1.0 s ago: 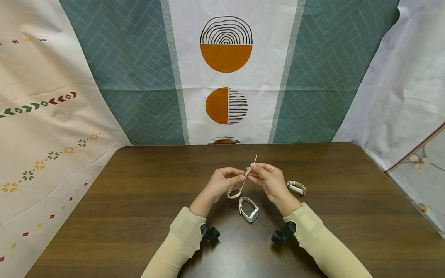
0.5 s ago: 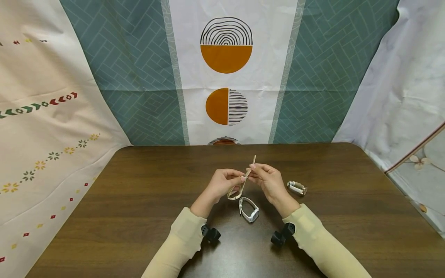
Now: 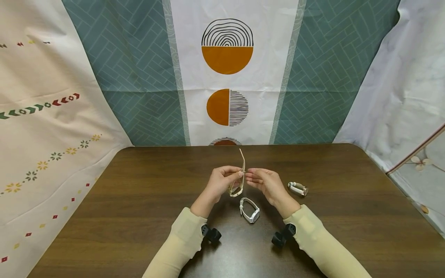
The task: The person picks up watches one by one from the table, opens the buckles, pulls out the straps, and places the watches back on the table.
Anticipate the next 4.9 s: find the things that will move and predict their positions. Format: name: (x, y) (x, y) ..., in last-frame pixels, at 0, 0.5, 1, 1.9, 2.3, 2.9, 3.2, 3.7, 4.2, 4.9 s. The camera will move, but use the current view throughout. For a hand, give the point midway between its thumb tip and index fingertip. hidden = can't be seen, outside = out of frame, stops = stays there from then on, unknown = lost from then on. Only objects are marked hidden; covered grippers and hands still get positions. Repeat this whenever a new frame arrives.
right hand: (249, 171) (240, 180) (240, 181) (240, 183) (239, 183) (239, 182) stops

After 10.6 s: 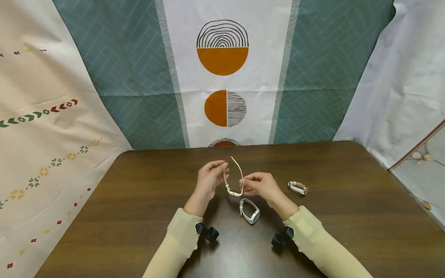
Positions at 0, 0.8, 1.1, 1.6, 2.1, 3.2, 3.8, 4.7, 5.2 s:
cream watch: (234, 184) (217, 186) (209, 188) (198, 193) (194, 200) (195, 201) (195, 200) (192, 197) (192, 197)
left hand: (225, 165) (206, 167) (198, 172) (188, 177) (185, 183) (182, 189) (182, 182) (210, 186) (229, 197)
right hand: (239, 183) (218, 183) (209, 186) (200, 191) (195, 198) (199, 198) (206, 191) (237, 187) (246, 195)

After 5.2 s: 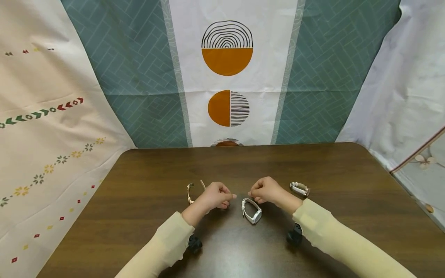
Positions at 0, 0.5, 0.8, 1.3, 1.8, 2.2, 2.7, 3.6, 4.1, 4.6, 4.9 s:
white watch: (252, 212) (251, 209) (252, 208) (252, 208) (251, 201) (249, 192) (248, 186) (245, 191) stops
left hand: (232, 197) (243, 206) (243, 208) (242, 208) (242, 200) (242, 192) (242, 187) (243, 192) stops
right hand: (249, 195) (251, 202) (254, 207) (253, 208) (252, 201) (249, 192) (249, 188) (246, 189) stops

